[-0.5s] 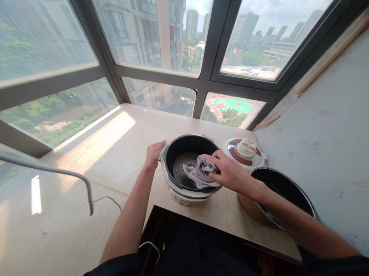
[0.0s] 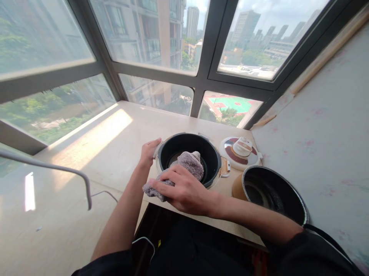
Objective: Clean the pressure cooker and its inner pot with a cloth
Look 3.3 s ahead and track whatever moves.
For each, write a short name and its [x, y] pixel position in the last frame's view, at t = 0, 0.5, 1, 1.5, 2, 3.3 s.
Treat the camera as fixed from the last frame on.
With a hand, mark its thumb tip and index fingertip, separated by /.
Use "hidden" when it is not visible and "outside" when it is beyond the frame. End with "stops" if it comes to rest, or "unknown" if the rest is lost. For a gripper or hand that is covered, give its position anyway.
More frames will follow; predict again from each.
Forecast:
grey-purple patterned cloth: [182, 169] [171, 154] [189, 153] [186, 165] [188, 152] [198, 178]
right hand: [165, 190]/[148, 184] [158, 158]/[155, 159] [189, 146]/[185, 146] [198, 165]/[190, 159] [172, 161]/[169, 158] [206, 177]/[198, 173]

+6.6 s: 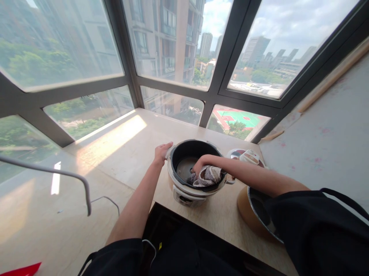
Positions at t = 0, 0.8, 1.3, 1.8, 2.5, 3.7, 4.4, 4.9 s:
grey-purple patterned cloth: hidden [200, 157] [210, 173] [216, 172] [224, 154] [183, 167] [216, 151] [187, 151]

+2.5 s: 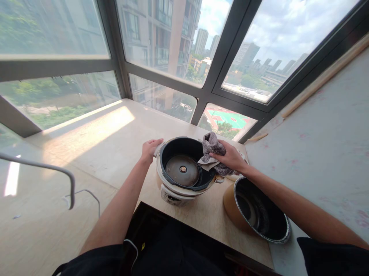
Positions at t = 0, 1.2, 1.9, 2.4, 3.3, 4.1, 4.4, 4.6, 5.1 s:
grey-purple patterned cloth: [214, 153] [173, 166] [207, 150] [177, 149] [203, 151] [206, 169] [198, 161] [193, 157] [192, 162]
right hand: [211, 153]/[212, 141] [175, 175]/[172, 161] [197, 140]/[197, 137] [168, 145]/[168, 142] [194, 141]/[192, 139] [193, 157]/[192, 154] unknown

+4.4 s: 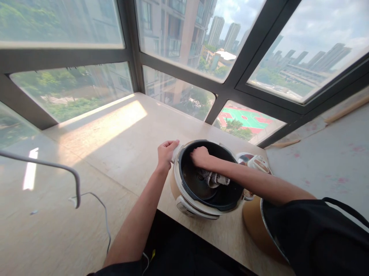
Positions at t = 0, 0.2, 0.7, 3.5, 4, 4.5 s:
grey-purple patterned cloth: [218, 168] [212, 162] [212, 170] [346, 268] [333, 268] [328, 260]
black-lined metal inner pot: [263, 226] [263, 226] [263, 226] [263, 226] [277, 220] [263, 221]

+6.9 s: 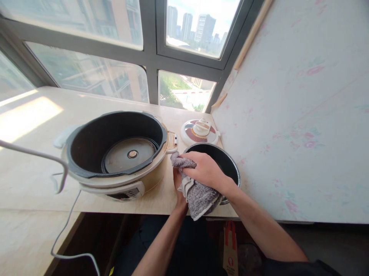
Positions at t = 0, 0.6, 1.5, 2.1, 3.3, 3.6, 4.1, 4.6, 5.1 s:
grey-purple patterned cloth: [197, 192] [207, 155] [203, 177] [220, 179] [206, 184] [196, 168] [208, 157] [212, 187] [201, 179]
left hand: [184, 171]/[183, 163] [183, 170]/[181, 162] [184, 168]/[181, 155] [183, 167]/[180, 158] [183, 169]/[179, 163] [183, 170]/[179, 157] [187, 170]/[178, 153] [186, 168]/[179, 154] [188, 170]/[182, 153]
right hand: [184, 167]/[176, 160] [205, 149]/[206, 141] [195, 176]/[197, 159] [215, 187]/[206, 191] [197, 185]/[188, 179] [189, 165]/[188, 154] [211, 153]/[207, 152] [205, 189]/[195, 181] [191, 167]/[188, 160]

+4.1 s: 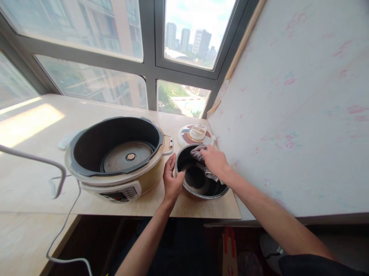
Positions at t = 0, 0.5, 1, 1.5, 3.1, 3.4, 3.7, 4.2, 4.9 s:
grey-purple patterned cloth: [203, 159] [207, 189] [197, 181] [211, 188] [247, 184] [225, 180] [226, 169] [220, 173] [232, 182]
left hand: [183, 172]/[175, 155] [182, 170]/[175, 157] [183, 171]/[178, 156] [183, 171]/[178, 157] [200, 169]/[214, 176] [201, 177]/[196, 156] [231, 197]/[211, 157] [233, 204]/[199, 156] [229, 205]/[218, 163]
right hand: [206, 155]/[202, 155] [201, 190]/[191, 183] [188, 169]/[185, 163] [205, 188]/[201, 183] unknown

